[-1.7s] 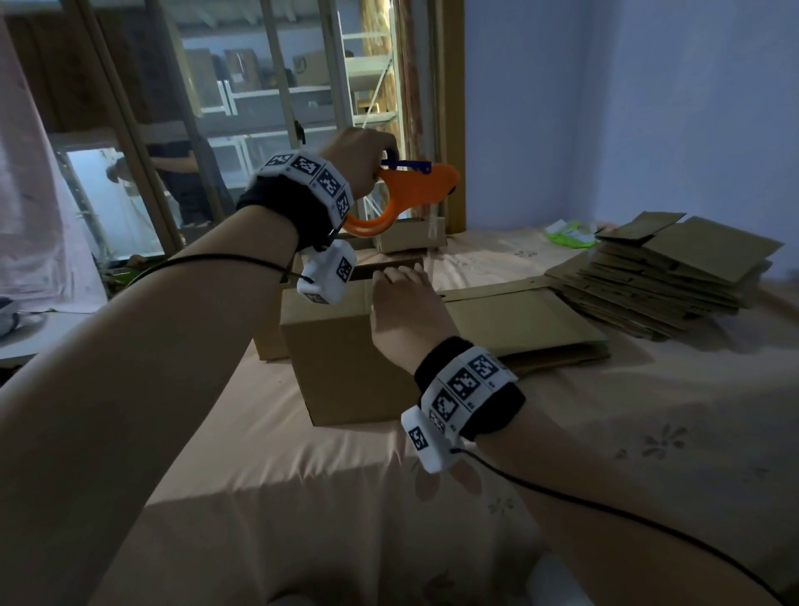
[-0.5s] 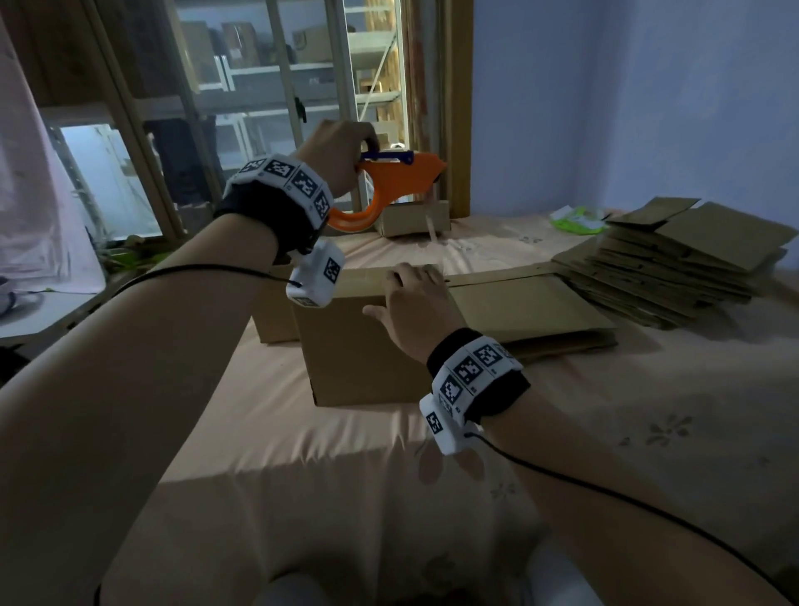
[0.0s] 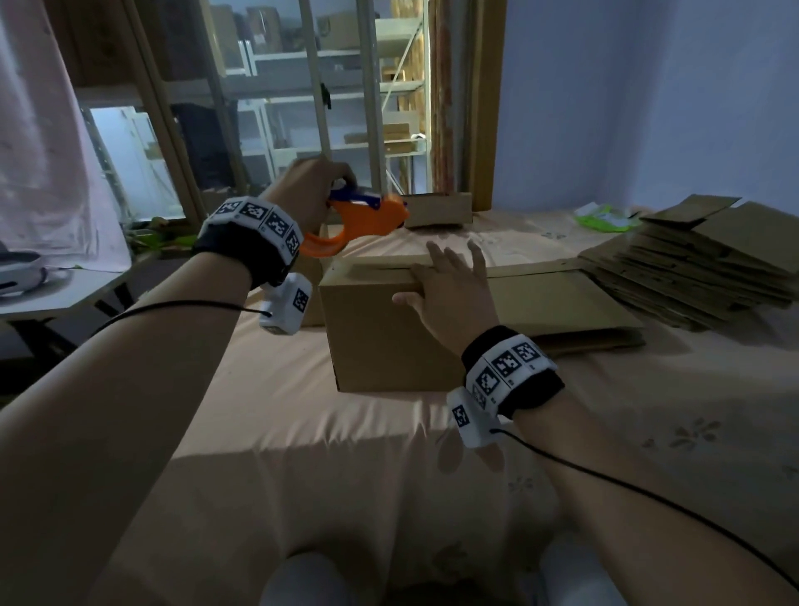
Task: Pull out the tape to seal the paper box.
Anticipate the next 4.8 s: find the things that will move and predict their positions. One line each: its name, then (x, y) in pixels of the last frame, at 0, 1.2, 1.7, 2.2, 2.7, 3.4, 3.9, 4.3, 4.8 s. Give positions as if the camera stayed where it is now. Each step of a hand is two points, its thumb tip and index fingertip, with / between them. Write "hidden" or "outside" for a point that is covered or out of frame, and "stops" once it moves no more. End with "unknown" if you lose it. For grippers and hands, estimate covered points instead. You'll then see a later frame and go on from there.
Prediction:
orange tape dispenser: (356, 221) (357, 245) (355, 246) (345, 246) (305, 262) (304, 274) stops
left hand: (327, 197)/(349, 182) (323, 218)/(356, 207) (318, 217)/(347, 210) (309, 227)/(338, 210) (280, 257)/(297, 236) (280, 267)/(294, 245) (292, 270)/(297, 248) (284, 276)/(291, 246) (284, 278)/(288, 253)
right hand: (395, 292)/(415, 275) (374, 313)/(401, 261) (375, 314)/(399, 269) (380, 314)/(404, 268) (382, 313)/(402, 258) (350, 319)/(367, 262) (343, 325)/(358, 274) (345, 327)/(362, 280) (347, 325)/(360, 273)

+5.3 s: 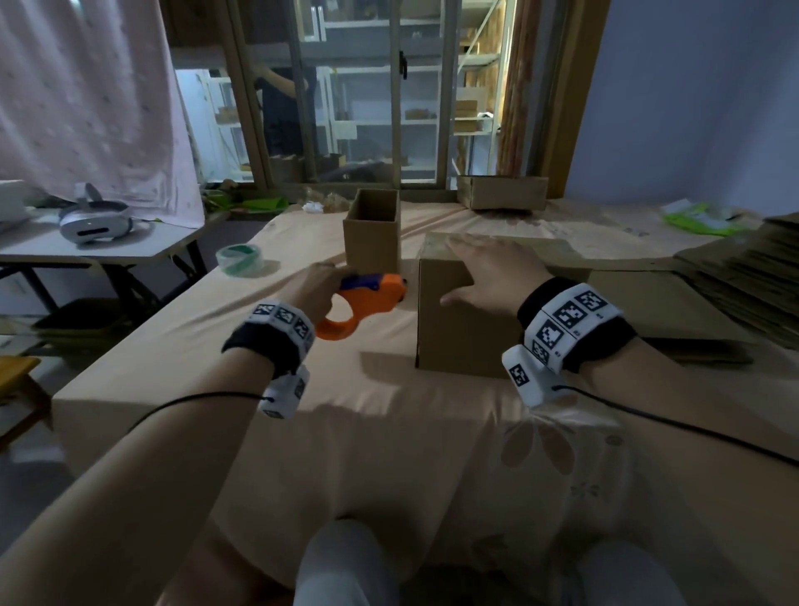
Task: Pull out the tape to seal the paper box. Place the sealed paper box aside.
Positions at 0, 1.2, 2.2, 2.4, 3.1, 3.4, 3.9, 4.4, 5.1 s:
orange tape dispenser: (360, 302) (391, 273) (402, 269) (404, 268) (404, 312) (347, 306) (341, 325) stops
brown cardboard box: (482, 309) (498, 309) (503, 313) (505, 311) (514, 306) (512, 310) (518, 310) (519, 311) (494, 231)
left hand: (349, 292)/(364, 281) (382, 245)/(402, 237) (400, 235)/(408, 228) (404, 232)/(411, 227) (396, 281)/(400, 272) (336, 280)/(338, 279) (316, 331)/(306, 314) (356, 300)/(330, 309) (399, 255)/(410, 238)
right hand: (442, 297)/(450, 233) (425, 304)/(421, 237) (426, 308)/(420, 233) (426, 307)/(421, 234) (428, 301)/(423, 230) (428, 301)/(424, 229) (429, 302)/(427, 223) (432, 300)/(429, 225) (507, 137)/(518, 184)

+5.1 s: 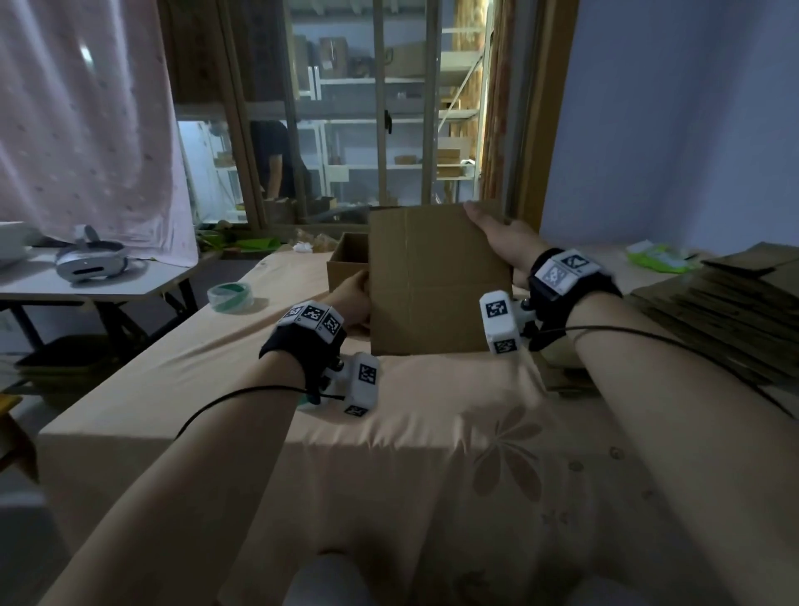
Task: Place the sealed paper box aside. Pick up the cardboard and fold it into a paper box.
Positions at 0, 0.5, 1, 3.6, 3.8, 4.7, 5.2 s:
brown cardboard box: (437, 280) (419, 301) (434, 308) (436, 243) stops
brown cardboard box: (568, 356) (568, 356) (568, 356) (633, 300) (642, 299) (597, 404) (540, 364)
left hand: (375, 294)/(385, 279) (369, 298)/(375, 298) (421, 279)/(419, 286) (514, 277)/(493, 288) (487, 228)/(472, 243) (429, 252)/(400, 239) (420, 248)/(436, 263)
right hand: (463, 197)/(482, 232) (440, 269)/(463, 301) (433, 273)/(443, 281) (656, 244)/(673, 228) (615, 212)/(621, 207) (488, 275)/(490, 266) (546, 250)/(518, 269)

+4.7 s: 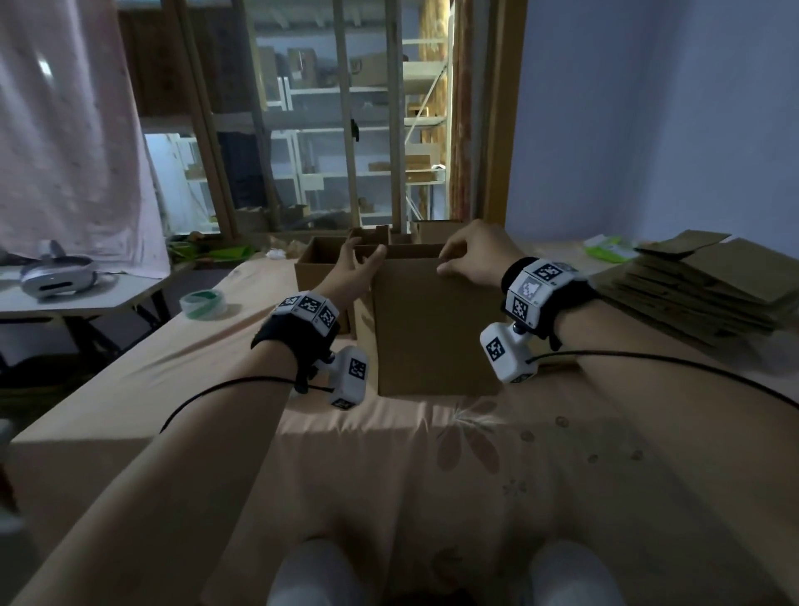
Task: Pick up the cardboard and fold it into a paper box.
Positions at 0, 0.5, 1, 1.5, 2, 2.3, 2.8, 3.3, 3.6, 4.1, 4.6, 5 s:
brown cardboard box: (434, 321) (432, 322) (419, 322) (418, 324) (420, 324) (420, 325) (420, 327) (420, 327) (420, 330) (418, 338) (415, 338) (407, 333)
left hand: (383, 248)/(359, 238) (376, 244)/(392, 258) (351, 244)/(369, 255) (360, 248)/(360, 251) (387, 255)/(385, 240) (383, 262)/(385, 240) (381, 241)/(394, 270) (378, 284)/(375, 246) (362, 261)/(380, 270) (379, 279)/(378, 273) (377, 279)/(378, 268) (367, 275)/(362, 279)
right hand: (437, 266)/(440, 258) (489, 242)/(468, 260) (487, 228)/(450, 265) (467, 247)/(453, 279) (470, 274)/(492, 275) (468, 271)/(486, 272) (455, 274)/(454, 289) (470, 286)/(464, 281) (471, 277)/(468, 273) (459, 255)/(447, 273) (406, 321)/(424, 273) (394, 323)/(394, 271)

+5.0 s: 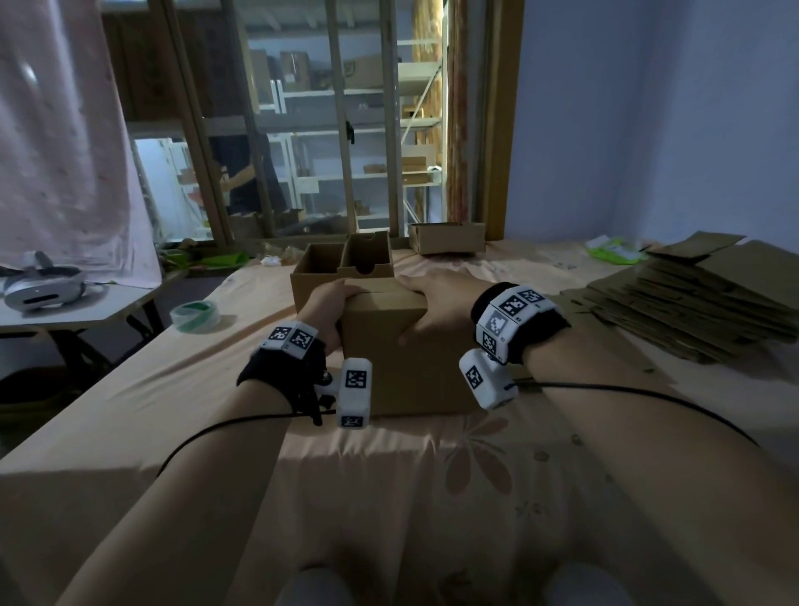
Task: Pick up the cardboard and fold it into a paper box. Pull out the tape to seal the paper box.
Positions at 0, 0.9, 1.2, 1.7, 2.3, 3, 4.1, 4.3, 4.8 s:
orange tape dispenser: hidden hidden hidden (277, 377) (275, 367) (310, 429) (350, 441) (355, 439) (359, 430)
brown cardboard box: (411, 349) (396, 351) (396, 351) (380, 351) (382, 355) (393, 390) stops
left hand: (367, 287)/(362, 291) (360, 296)/(351, 291) (353, 279)/(357, 276) (294, 368)/(268, 348) (271, 374)/(258, 382) (325, 429)/(333, 420) (361, 435)/(364, 425) (356, 450)/(365, 424) (348, 437)/(357, 437)
right hand: (397, 339)/(395, 281) (387, 340)/(394, 278) (371, 329)/(384, 270) (331, 288)/(338, 242) (342, 282)/(343, 252) (320, 315)/(339, 328) (353, 358)/(357, 354) (354, 359)/(360, 355) (371, 337)/(378, 336)

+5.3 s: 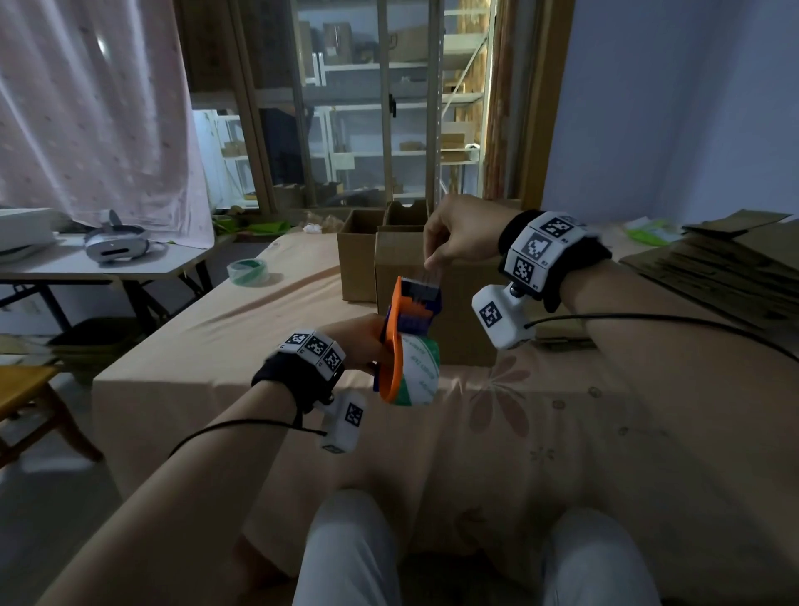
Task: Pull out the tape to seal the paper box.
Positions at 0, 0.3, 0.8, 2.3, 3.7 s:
orange tape dispenser: (408, 344) (407, 352) (402, 403) (355, 362) (327, 334)
left hand: (397, 361)/(408, 355) (395, 372)/(408, 365) (393, 419)/(395, 416) (343, 370)/(344, 368) (312, 335)/(317, 326)
right hand: (424, 264)/(428, 262) (420, 272)/(424, 271) (426, 235)/(433, 236) (455, 215)/(441, 217) (450, 244)/(446, 251)

